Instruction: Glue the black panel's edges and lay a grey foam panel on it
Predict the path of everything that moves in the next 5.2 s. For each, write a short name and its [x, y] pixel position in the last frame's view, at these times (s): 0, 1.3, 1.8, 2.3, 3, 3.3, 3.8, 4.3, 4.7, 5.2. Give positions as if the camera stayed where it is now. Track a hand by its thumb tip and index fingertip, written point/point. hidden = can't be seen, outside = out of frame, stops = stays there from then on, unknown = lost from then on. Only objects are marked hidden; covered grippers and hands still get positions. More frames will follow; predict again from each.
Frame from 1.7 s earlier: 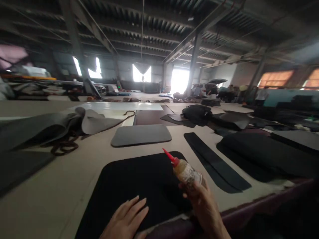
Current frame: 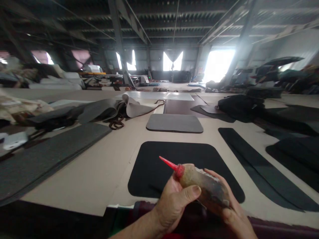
glue bottle with red nozzle: [201, 186] [156, 171] [154, 173] [150, 168] [147, 164] [147, 165] [146, 165] [149, 152] [152, 142] [154, 133]
left hand: [201, 190]/[195, 169] [185, 185]/[187, 173] [188, 184]/[189, 173] [191, 189]/[185, 178] [193, 190]/[186, 175] stops
right hand: [224, 206]/[208, 172] [156, 176]/[158, 163] [155, 174]/[156, 164] [152, 169]/[152, 162] [149, 165]/[148, 158] [148, 167]/[149, 160] [148, 165]/[148, 159] [150, 152]/[151, 146] [152, 142]/[154, 137] [153, 134]/[157, 130]

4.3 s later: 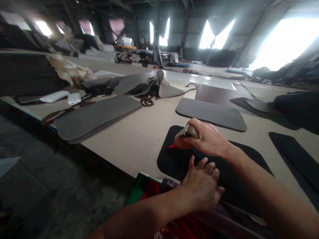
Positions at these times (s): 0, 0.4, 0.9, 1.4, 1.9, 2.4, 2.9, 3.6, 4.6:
glue bottle with red nozzle: [185, 137] [187, 126] [190, 117] [187, 141] [186, 145] [185, 148] [204, 121] [198, 119] [265, 137]
left hand: [226, 189]/[219, 171] [227, 189]/[219, 171] [228, 189]/[219, 171] [227, 189]/[219, 172] [226, 189]/[218, 172] [226, 189]/[218, 173] [227, 188]/[219, 172] [226, 188]/[221, 171] [215, 182]/[218, 169]
right hand: [187, 137]/[188, 131] [188, 127]/[191, 122] [189, 118]/[193, 115] [187, 141]/[190, 135] [185, 147]/[188, 140] [185, 150]/[186, 142] [202, 122]/[208, 119] [199, 118]/[202, 114] [266, 136]/[272, 133]

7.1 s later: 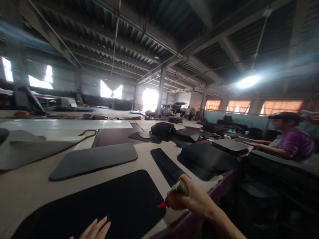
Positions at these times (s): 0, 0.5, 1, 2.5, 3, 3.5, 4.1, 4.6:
glue bottle with red nozzle: [177, 195] [177, 196] [178, 195] [177, 198] [166, 205] [167, 204] [105, 235] outside
right hand: [181, 199]/[181, 190] [183, 200]/[183, 191] [177, 199]/[182, 192] [174, 201]/[180, 191] [163, 209]/[168, 197] [162, 208]/[168, 196] outside/[109, 223] outside

